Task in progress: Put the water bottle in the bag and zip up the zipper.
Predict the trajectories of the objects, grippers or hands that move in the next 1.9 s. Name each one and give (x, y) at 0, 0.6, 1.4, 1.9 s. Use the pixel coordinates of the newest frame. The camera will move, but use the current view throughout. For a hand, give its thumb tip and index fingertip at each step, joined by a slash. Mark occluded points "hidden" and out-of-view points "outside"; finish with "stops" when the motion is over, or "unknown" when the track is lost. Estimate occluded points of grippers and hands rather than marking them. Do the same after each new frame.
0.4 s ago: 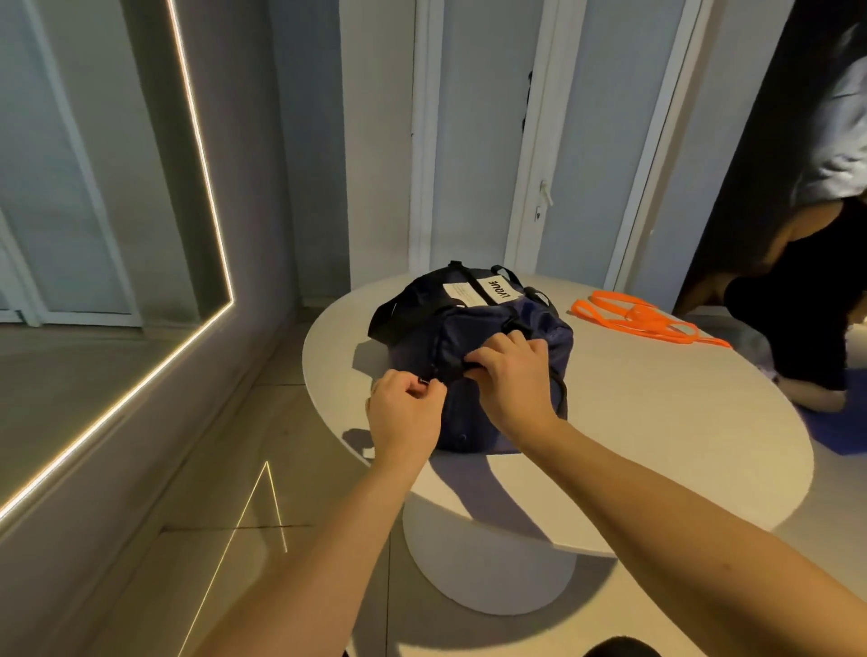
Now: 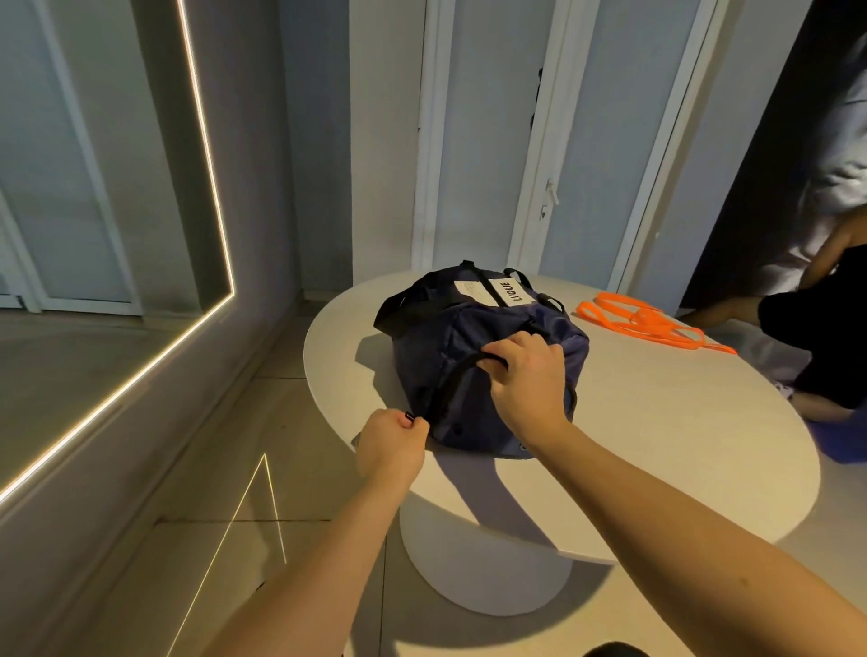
navy blue duffel bag: (485, 359) (475, 357) (494, 354) (505, 332)
left hand: (416, 419)/(416, 441) (503, 420)/(457, 371) (464, 390)/(403, 353) (432, 329)/(409, 324)
right hand: (486, 354)/(484, 345) (541, 343)/(550, 364) (598, 365)/(597, 363) (583, 351)/(585, 342)

